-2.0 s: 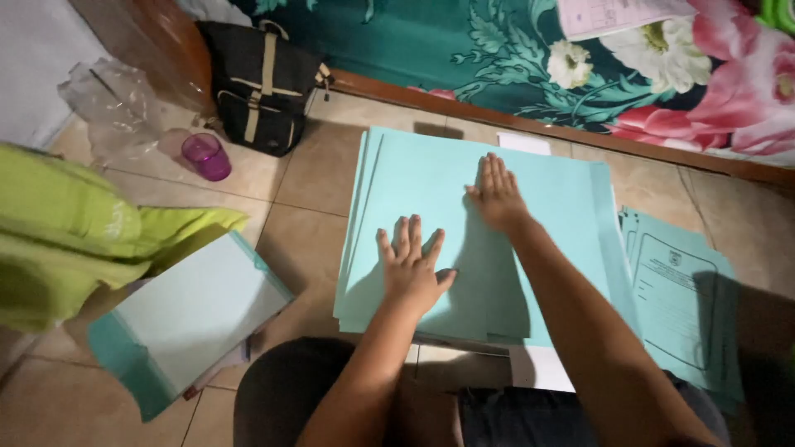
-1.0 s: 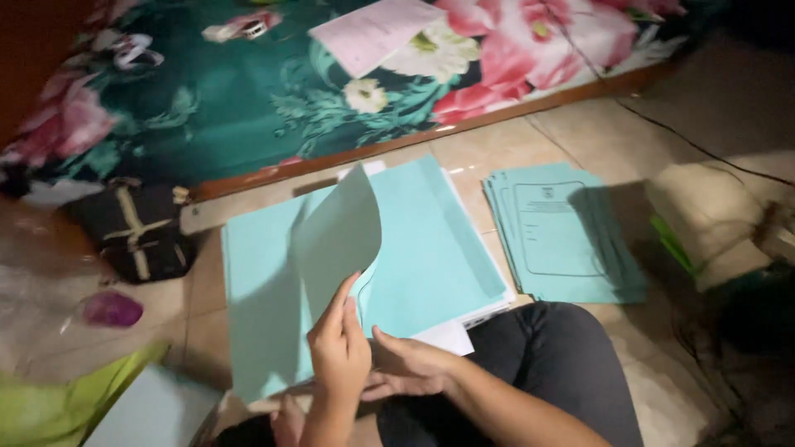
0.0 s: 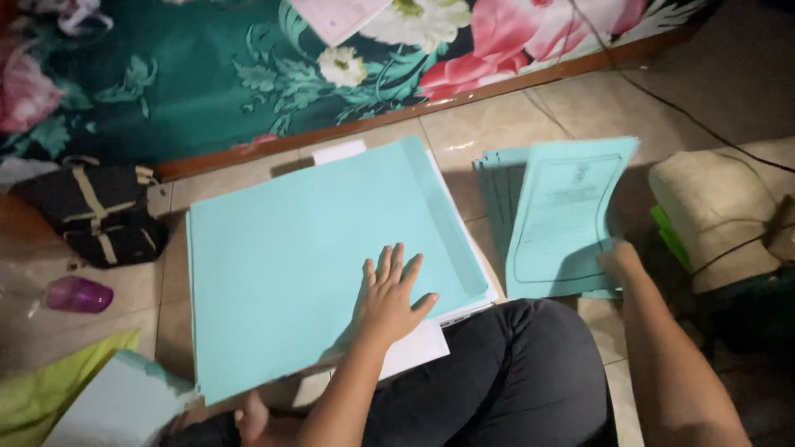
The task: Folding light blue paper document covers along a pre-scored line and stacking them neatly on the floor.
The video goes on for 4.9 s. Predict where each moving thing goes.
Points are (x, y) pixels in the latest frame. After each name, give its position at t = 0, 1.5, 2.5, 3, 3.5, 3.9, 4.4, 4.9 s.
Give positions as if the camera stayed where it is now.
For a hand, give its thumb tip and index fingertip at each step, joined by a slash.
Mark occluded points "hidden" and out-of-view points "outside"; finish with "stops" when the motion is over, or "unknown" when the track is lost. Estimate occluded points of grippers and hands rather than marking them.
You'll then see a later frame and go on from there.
light blue paper document cover: (566, 216) (550, 229) stops
light blue paper document cover: (329, 261) (256, 319) (218, 345) (225, 338) (235, 330) (238, 328) (223, 339) (224, 334)
left hand: (437, 295)/(418, 257) (428, 307)/(415, 262) stops
right hand: (602, 258)/(607, 242) (449, 255)/(454, 230) (447, 261)/(448, 236) (454, 256)/(450, 243) (461, 256)/(456, 246) (471, 255)/(466, 248) (473, 261)/(460, 247) (444, 268)/(454, 255)

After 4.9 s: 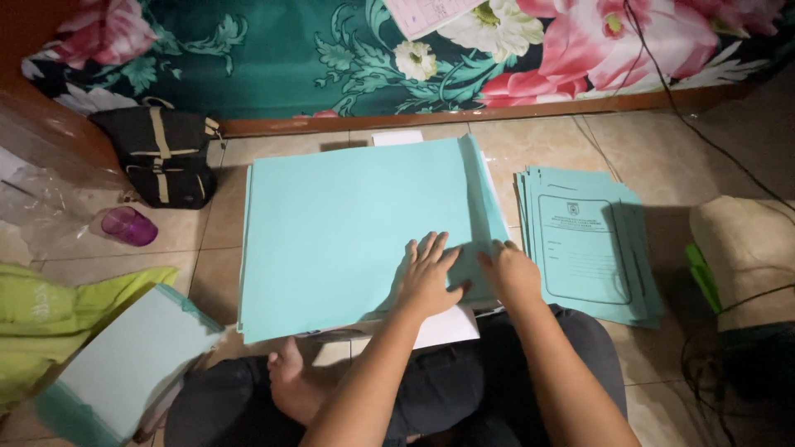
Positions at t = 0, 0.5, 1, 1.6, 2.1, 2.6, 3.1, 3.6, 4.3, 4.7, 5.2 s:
light blue paper document cover: (368, 236) (353, 235) (324, 227) (328, 222) (338, 224) (351, 236) (397, 237) (364, 251) (364, 249) (367, 248) (361, 198)
left hand: (463, 287)/(457, 250) (433, 299)/(425, 263) (433, 250)/(440, 229) (423, 244)/(431, 223) (422, 245)/(439, 224) (481, 218)/(443, 194) (356, 265)/(349, 250) (338, 267)/(323, 230) (354, 265)/(340, 239) (394, 295)/(382, 261) (354, 271)/(360, 283)
right hand: (483, 258)/(494, 247) (484, 265)/(473, 238) (452, 284)/(446, 267) (419, 162)/(425, 138) (458, 282)/(457, 257) (481, 259)/(473, 244) (447, 277)/(448, 248) (422, 293)/(425, 268) (391, 200)/(398, 174) (423, 302)/(423, 268) (464, 272)/(454, 264)

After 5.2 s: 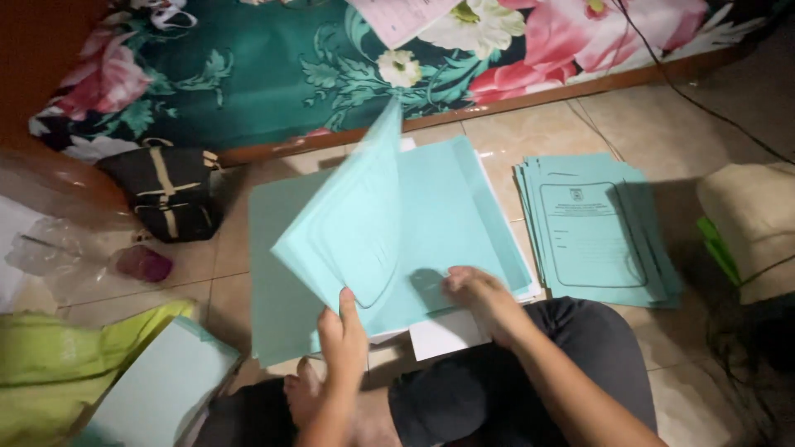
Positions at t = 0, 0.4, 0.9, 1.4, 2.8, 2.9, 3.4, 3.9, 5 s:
light blue paper document cover: (348, 223) (520, 191) (594, 227) (580, 230) stops
light blue paper document cover: (429, 230) (429, 230) (429, 230) (338, 261) (346, 263) (348, 258) (329, 281) (315, 290) (329, 281)
left hand: (347, 296)/(356, 306) (455, 274)/(436, 265) (482, 268)/(474, 240) (458, 272)/(461, 244) (462, 271)/(467, 244) (460, 268)/(468, 245) (428, 241)/(425, 228) (322, 296)/(299, 264) (347, 349)/(355, 315)
right hand: (458, 283)/(448, 276) (566, 267)/(599, 253) (627, 245)/(651, 228) (471, 268)/(470, 253) (494, 290)/(502, 284) (503, 271)/(509, 267) (442, 303)/(431, 279) (399, 324)/(392, 292) (434, 288)/(420, 287)

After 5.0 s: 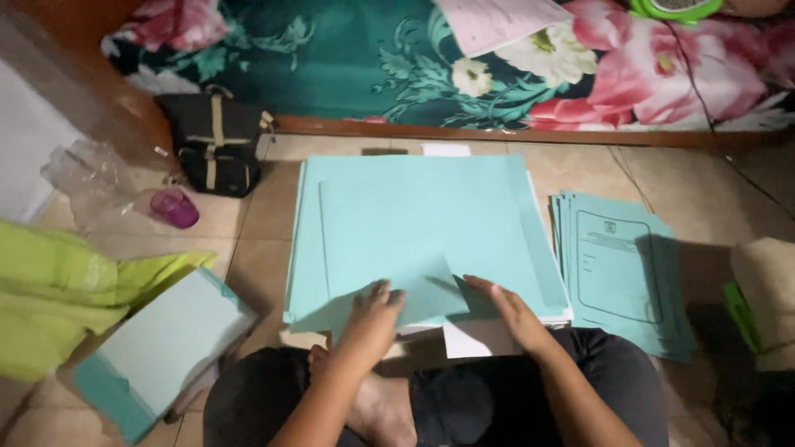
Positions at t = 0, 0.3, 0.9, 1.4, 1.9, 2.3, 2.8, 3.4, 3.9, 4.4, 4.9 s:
light blue paper document cover: (388, 255) (410, 232) (620, 270) (626, 281) stops
light blue paper document cover: (497, 230) (497, 230) (497, 230) (497, 230) (424, 240) (425, 239) (424, 243) (430, 242) (424, 240) (421, 239) (403, 235)
left hand: (387, 325)/(400, 294) (412, 283)/(415, 279) (508, 267)/(507, 252) (527, 286)/(520, 254) (512, 287)/(509, 257) (514, 285)/(509, 258) (520, 281)/(507, 260) (525, 308)/(507, 266) (510, 288)/(522, 261) (513, 294)/(512, 270) (503, 293)/(512, 272)
right hand: (491, 285)/(468, 282) (480, 295)/(449, 293) (676, 328)/(677, 314) (596, 284)/(599, 269) (543, 290)/(554, 275) (544, 284)/(558, 265) (537, 271)/(546, 250) (541, 257)/(543, 243) (527, 271)/(529, 263) (558, 293)/(545, 278) (507, 207)/(500, 183)

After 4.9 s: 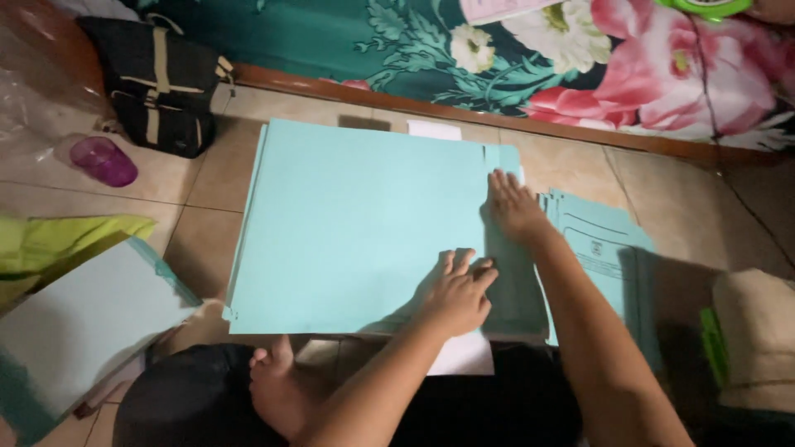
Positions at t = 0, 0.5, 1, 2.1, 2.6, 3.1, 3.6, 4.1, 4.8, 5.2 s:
light blue paper document cover: (379, 231) (382, 232) (388, 233) (344, 237) (353, 237) (346, 233) (346, 233) (467, 234) (606, 273) (604, 278)
light blue paper document cover: hidden hidden hidden (480, 232) (480, 232) (480, 232) (480, 232) (480, 232) (480, 232) (388, 234)
left hand: (482, 297)/(493, 274) (477, 291)/(492, 271) (473, 286)/(498, 270) (293, 267)/(276, 220) (319, 267)/(301, 238) (316, 269)/(299, 236) (401, 352)/(401, 275) (395, 340)/(383, 302) (527, 292)/(532, 262) (512, 299)/(510, 278)
right hand: (495, 200)/(491, 173) (498, 230)/(492, 201) (514, 300)/(515, 282) (409, 324)/(413, 294) (375, 177)/(391, 154) (392, 317)/(411, 298) (405, 301)/(411, 271) (509, 320)/(490, 307) (679, 327)/(673, 321) (532, 286)/(539, 274)

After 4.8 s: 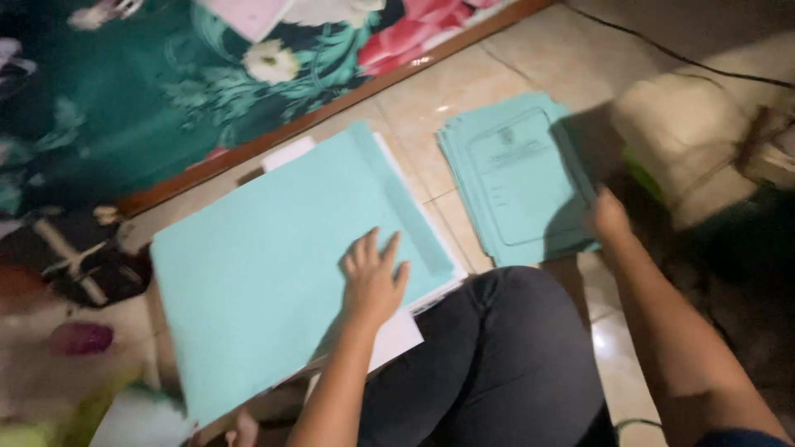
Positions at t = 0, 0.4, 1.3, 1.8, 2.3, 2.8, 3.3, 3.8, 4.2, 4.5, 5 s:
light blue paper document cover: (296, 267) (273, 284) (249, 293) (251, 293) (256, 292) (242, 299) (264, 288) (230, 314) (236, 311) (217, 322) (205, 326)
left hand: (404, 265)/(396, 235) (401, 276)/(395, 257) (384, 279)/(380, 265) (366, 278)/(374, 257) (378, 269)/(385, 251) (366, 217)/(355, 207) (215, 338)/(213, 325) (244, 329)/(216, 316) (245, 330)/(216, 317) (271, 339)/(233, 321) (293, 378)/(283, 334)
right hand: (600, 193)/(597, 188) (419, 251)/(425, 235) (395, 238)/(379, 214) (344, 191)/(340, 166) (423, 271)/(428, 256) (377, 276)/(368, 270) (334, 346)/(326, 316) (296, 300)/(297, 265) (278, 253)/(274, 221) (326, 339)/(324, 301) (316, 292)/(324, 297)

